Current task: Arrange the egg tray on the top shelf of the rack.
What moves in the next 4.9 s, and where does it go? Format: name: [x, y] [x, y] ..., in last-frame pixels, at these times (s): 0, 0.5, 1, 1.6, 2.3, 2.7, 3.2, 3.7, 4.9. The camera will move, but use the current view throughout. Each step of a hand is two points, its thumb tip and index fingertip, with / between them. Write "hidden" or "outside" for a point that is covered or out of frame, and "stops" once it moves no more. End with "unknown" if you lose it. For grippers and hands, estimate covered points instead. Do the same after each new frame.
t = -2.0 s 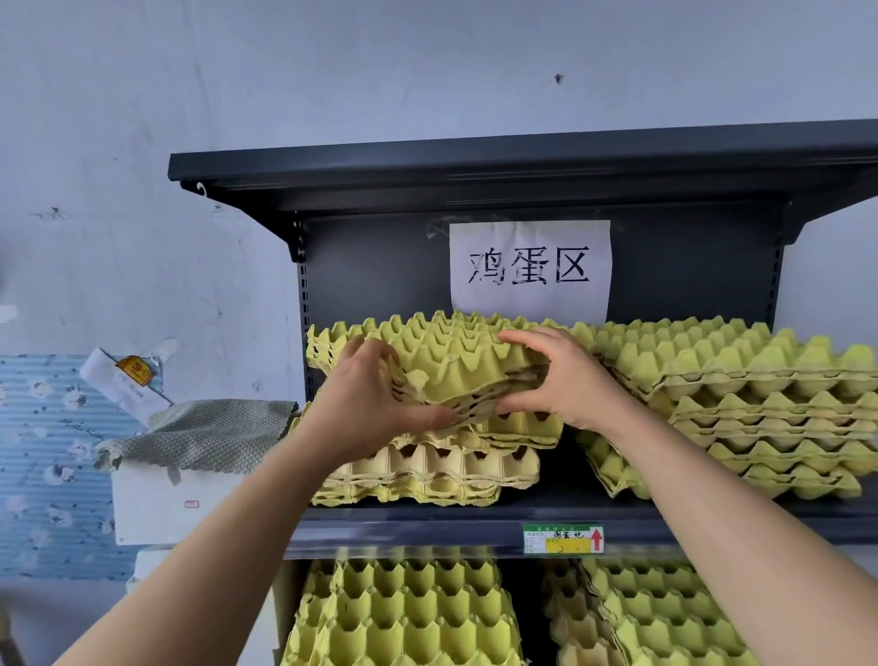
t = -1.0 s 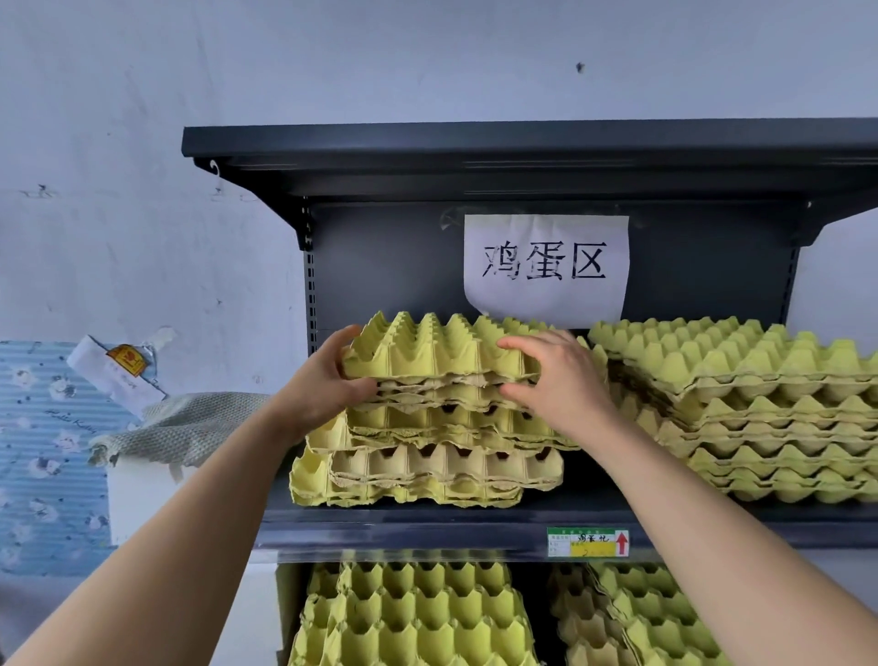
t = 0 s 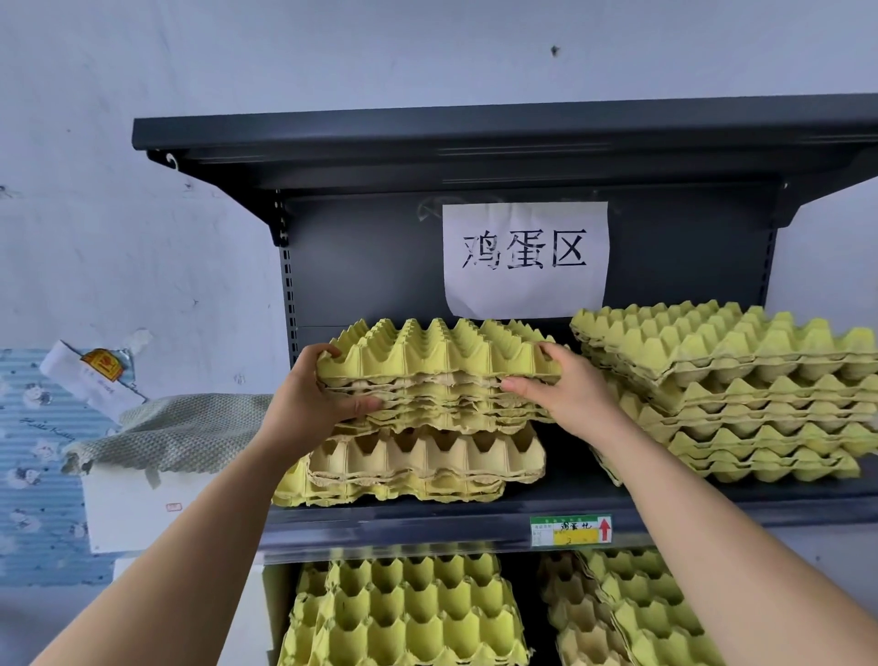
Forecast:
stack of yellow egg trays: [436, 387] [438, 387] [406, 379] [411, 391] [426, 408] [425, 412] [426, 383] [391, 414] [404, 429]
left hand: [384, 404]/[345, 359] [384, 398]/[345, 357] [335, 394]/[299, 345] [356, 411]/[308, 363] [372, 434]/[325, 384] [372, 436]/[321, 390] [374, 405]/[319, 360] [331, 435]/[281, 393] [388, 371]/[368, 369]
right hand: [500, 379]/[535, 337] [507, 375]/[543, 331] [467, 368]/[507, 319] [472, 394]/[516, 346] [491, 415]/[536, 361] [492, 421]/[528, 383] [497, 381]/[538, 348] [442, 416]/[485, 384] [430, 356]/[439, 353]

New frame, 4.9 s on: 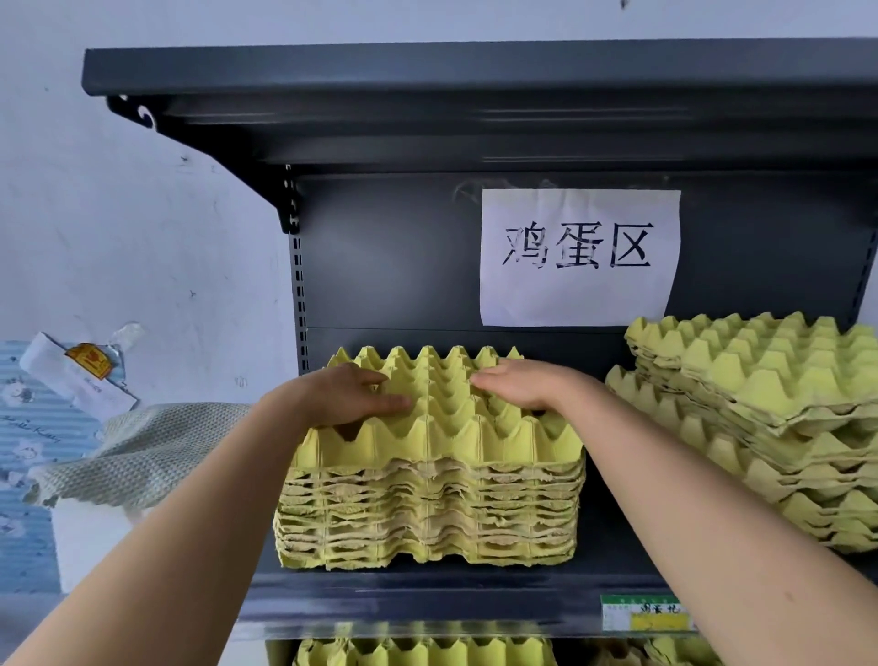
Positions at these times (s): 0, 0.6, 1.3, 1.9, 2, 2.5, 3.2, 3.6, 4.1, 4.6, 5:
stack of yellow egg trays: [768, 409] [768, 409] [761, 425] [753, 428] [753, 428] [768, 419] [746, 428] [751, 432] [817, 418] [820, 438] [835, 431]
left hand: [423, 397]/[393, 388] [518, 357]/[486, 343] outside/[840, 393] outside/[820, 437] outside/[822, 438] [877, 433]/[851, 411] [814, 451]/[779, 421] [832, 474]/[767, 417] outside/[850, 415] outside/[790, 390] outside/[792, 383]
right hand: [468, 374]/[476, 367] [632, 354]/[619, 326] outside outside outside outside outside outside outside outside outside

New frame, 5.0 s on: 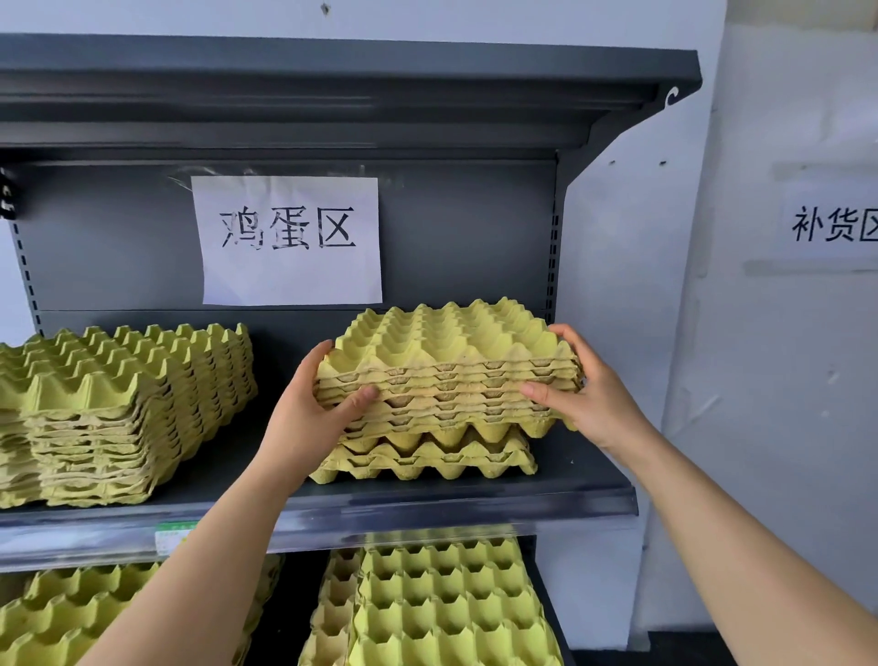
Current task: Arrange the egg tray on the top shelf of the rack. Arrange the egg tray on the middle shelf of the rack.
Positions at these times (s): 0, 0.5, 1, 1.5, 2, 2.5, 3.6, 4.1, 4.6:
stack of yellow egg trays: [446, 382] [411, 389] [436, 393] [437, 410] [454, 441] [454, 427] [458, 374] stops
stack of yellow and tan egg trays: [75, 607] [75, 607] [75, 607] [75, 607] [75, 607] [75, 607] [75, 607] [75, 607] [62, 639]
left hand: [378, 385]/[337, 335] [334, 395]/[300, 339] [357, 404]/[327, 366] [385, 313]/[361, 320] [414, 325]/[410, 322] [403, 319]/[402, 313] [275, 507]/[274, 478] outside outside
right hand: [519, 387]/[541, 328] [472, 403]/[502, 345] [496, 407]/[522, 349] [467, 311]/[477, 307] [455, 338]/[460, 321] [445, 324]/[459, 310] [344, 492]/[347, 451] outside/[169, 642] outside/[216, 602]

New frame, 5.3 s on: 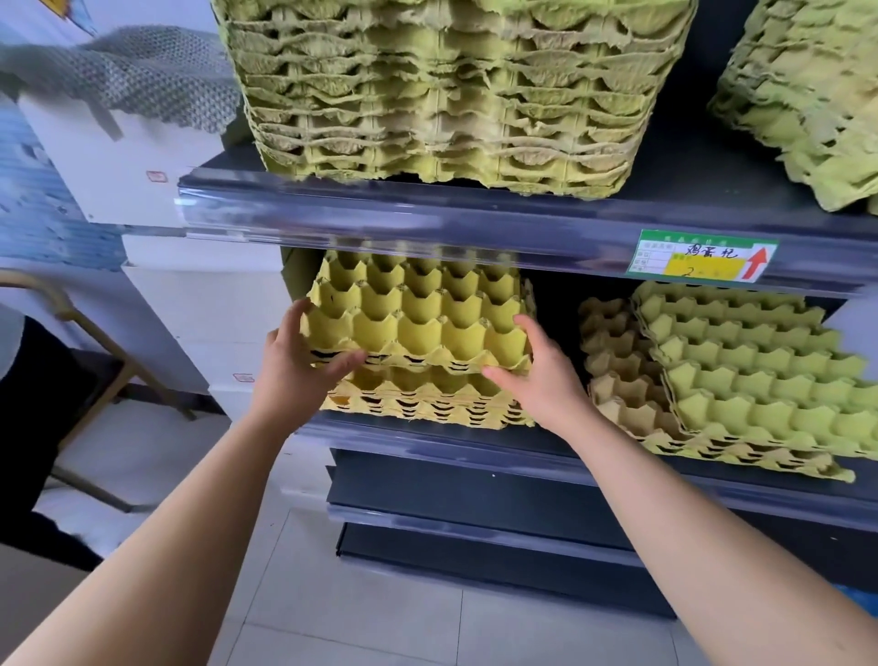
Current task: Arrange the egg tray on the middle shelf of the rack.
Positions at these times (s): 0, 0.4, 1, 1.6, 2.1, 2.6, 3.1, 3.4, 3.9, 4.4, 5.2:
stack of yellow and tan egg trays: [418, 336] [409, 337] [452, 334] [452, 339] [451, 338] [450, 332] [440, 332] [410, 329] [423, 335] [418, 335] [416, 334]
left hand: [372, 354]/[313, 303] [367, 377]/[319, 329] [406, 350]/[364, 302] [402, 366]/[363, 325] [398, 363]/[361, 326] [389, 343]/[360, 315] [376, 344]/[345, 315] [347, 341]/[317, 311] [359, 351]/[332, 320] [354, 353]/[330, 329] [355, 355]/[328, 331]
right hand: [484, 366]/[513, 313] [460, 387]/[501, 333] [519, 366]/[550, 323] [501, 382]/[537, 341] [522, 372]/[549, 340] [523, 359]/[547, 330] [514, 358]/[542, 329] [484, 355]/[511, 328] [502, 369]/[529, 344] [485, 367]/[513, 344] [482, 368]/[507, 350]

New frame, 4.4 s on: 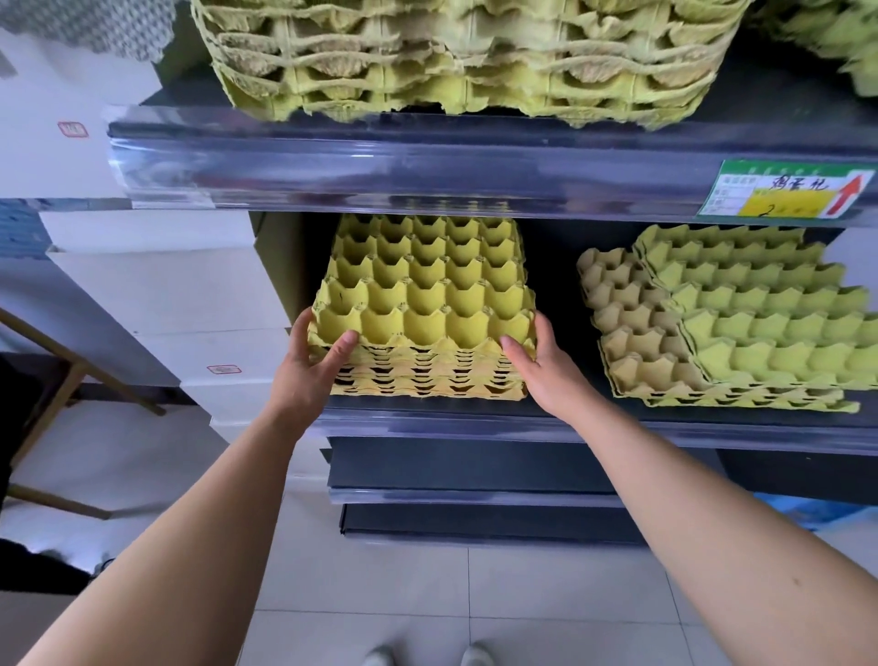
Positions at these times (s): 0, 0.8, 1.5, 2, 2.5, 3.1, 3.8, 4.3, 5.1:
left hand: [355, 334]/[320, 308] [355, 336]/[317, 311] [406, 305]/[384, 273] [407, 359]/[408, 305] [412, 374]/[407, 316] [389, 386]/[399, 329] [395, 352]/[398, 321] [394, 357]/[398, 337] [401, 350]/[401, 337]
right hand: [502, 336]/[526, 307] [500, 338]/[520, 314] [470, 288]/[491, 269] [484, 358]/[489, 306] [526, 364]/[519, 337] [500, 408]/[492, 397] [497, 409]/[489, 392] [502, 407]/[484, 397] [511, 362]/[521, 354]

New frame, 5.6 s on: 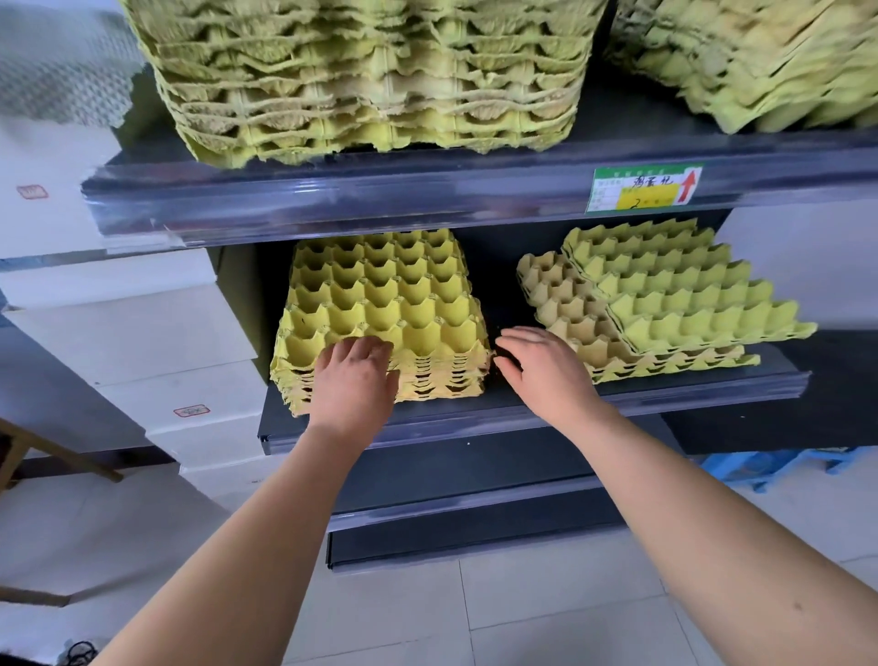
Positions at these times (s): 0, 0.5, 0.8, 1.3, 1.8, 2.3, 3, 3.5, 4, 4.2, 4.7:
short stack of yellow-green and tan egg trays: [652, 295] [652, 295] [652, 295] [645, 296] [616, 302] [607, 307] [619, 295] [637, 304] [626, 307] stops
left hand: [390, 380]/[382, 355] [615, 355]/[604, 333] [685, 347]/[644, 307] [687, 343]/[640, 301] [634, 354]/[588, 313] [612, 364]/[564, 325] [669, 330]/[592, 303] [667, 348]/[610, 318] [665, 330]/[601, 302] [662, 332]/[593, 302] [651, 357]/[604, 331]
right hand: [498, 358]/[498, 341] [708, 343]/[704, 334] [760, 337]/[771, 307] [765, 326]/[769, 292] [717, 334]/[722, 308] [705, 347]/[710, 318] [726, 325]/[726, 291] [745, 341]/[745, 308] [716, 314]/[719, 286] [709, 311]/[712, 290] [725, 349]/[726, 322]

